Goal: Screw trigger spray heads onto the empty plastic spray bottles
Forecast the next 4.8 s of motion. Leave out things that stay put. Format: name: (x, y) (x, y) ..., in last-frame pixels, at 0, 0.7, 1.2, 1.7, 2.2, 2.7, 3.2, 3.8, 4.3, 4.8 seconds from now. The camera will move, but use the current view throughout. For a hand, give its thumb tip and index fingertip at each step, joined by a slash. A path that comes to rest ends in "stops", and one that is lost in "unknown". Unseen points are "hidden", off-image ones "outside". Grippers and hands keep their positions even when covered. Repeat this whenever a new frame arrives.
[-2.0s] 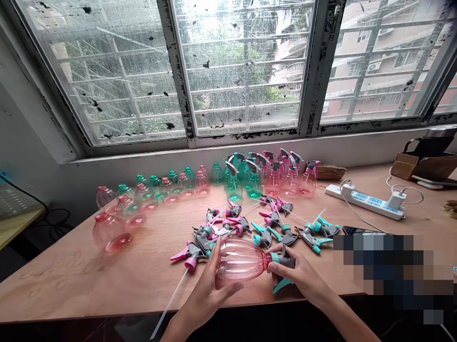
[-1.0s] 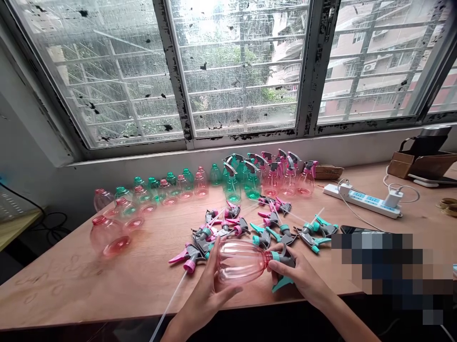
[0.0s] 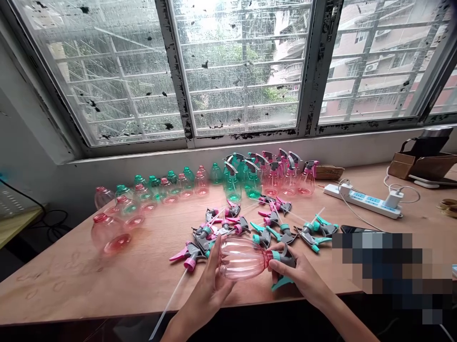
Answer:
pink translucent bottle: (242, 258) (240, 262) (241, 261) (242, 260) (243, 259) (242, 260) (243, 259) (191, 241) (215, 244) hidden
pink and grey spray head: (271, 219) (271, 219) (271, 219) (271, 219) (271, 219) (271, 219) (271, 219) (271, 219) (272, 219) (285, 220)
left hand: (235, 277)/(218, 236) (239, 283)/(218, 235) (238, 279)/(217, 234) (240, 281)/(219, 234) (237, 279)/(222, 236) (237, 279)/(220, 236) (238, 279)/(219, 234) (182, 251)/(183, 235) (198, 258)/(203, 240) unknown
right hand: (270, 261)/(269, 254) (267, 266)/(267, 257) (268, 264)/(268, 256) (270, 260)/(271, 256) (270, 259)/(269, 254) (269, 262)/(270, 256) (270, 259)/(271, 255) (276, 249)/(274, 247) (273, 222)/(264, 219) (281, 225)/(277, 214)

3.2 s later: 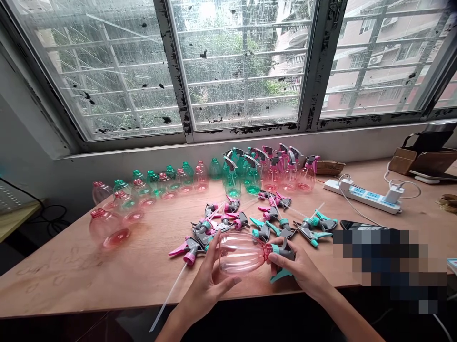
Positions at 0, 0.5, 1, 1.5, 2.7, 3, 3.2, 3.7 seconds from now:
pink translucent bottle: (241, 254) (190, 236) (213, 239) hidden (214, 240) (210, 237) (213, 240) (229, 250)
teal and grey spray head: (284, 255) (287, 250) (277, 260) stops
pink and grey spray head: (271, 213) (271, 213) (271, 214) (285, 216) (310, 261) (311, 260) (305, 263) (280, 259)
left hand: (236, 274)/(218, 230) (180, 246)/(182, 230) (196, 253)/(202, 235) unknown
right hand: (269, 254)/(270, 250) (275, 244)/(273, 242) (272, 218)/(263, 215) (280, 220)/(276, 210) (304, 250)/(299, 249) (301, 254)/(300, 259) (295, 255)/(293, 251) (270, 251)/(268, 252)

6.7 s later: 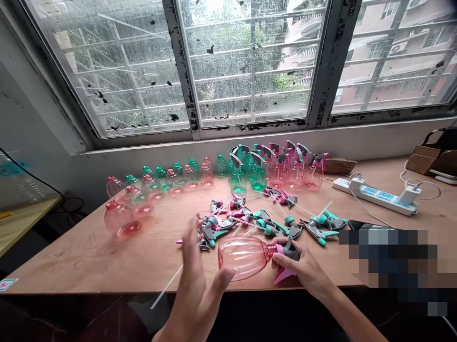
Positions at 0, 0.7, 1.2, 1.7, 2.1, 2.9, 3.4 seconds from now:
pink translucent bottle: (243, 257) (245, 258) (247, 261) (245, 264) (246, 260) (241, 279) (239, 282)
pink and grey spray head: (287, 256) (292, 262) (296, 260) (294, 268) (301, 278) (296, 291) (300, 302)
left hand: (222, 260)/(211, 229) (234, 272)/(223, 230) (236, 277)/(224, 235) (238, 284)/(221, 234) (233, 282)/(221, 236) (218, 307)/(218, 244) (230, 291)/(222, 243)
right hand: (273, 255)/(272, 245) (274, 267)/(274, 255) (277, 263)/(277, 253) (277, 267)/(276, 264) (277, 283)/(279, 265) (273, 301)/(273, 277) (276, 312)/(276, 284)

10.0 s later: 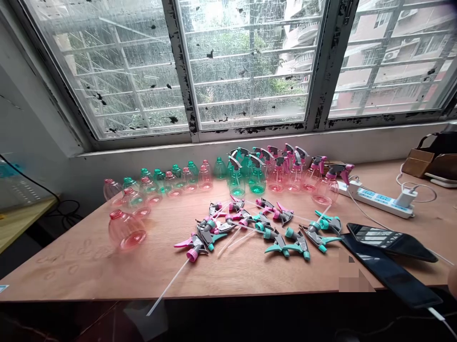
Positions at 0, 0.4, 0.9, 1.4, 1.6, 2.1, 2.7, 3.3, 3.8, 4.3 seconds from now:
pink translucent bottle: (127, 230) (127, 230) (127, 230) (168, 230) (209, 237) (216, 247) (242, 261) stops
pink and grey spray head: (284, 216) (284, 216) (284, 216) (278, 200) (286, 176) (297, 182) (281, 236) (287, 249) (292, 249) (291, 253)

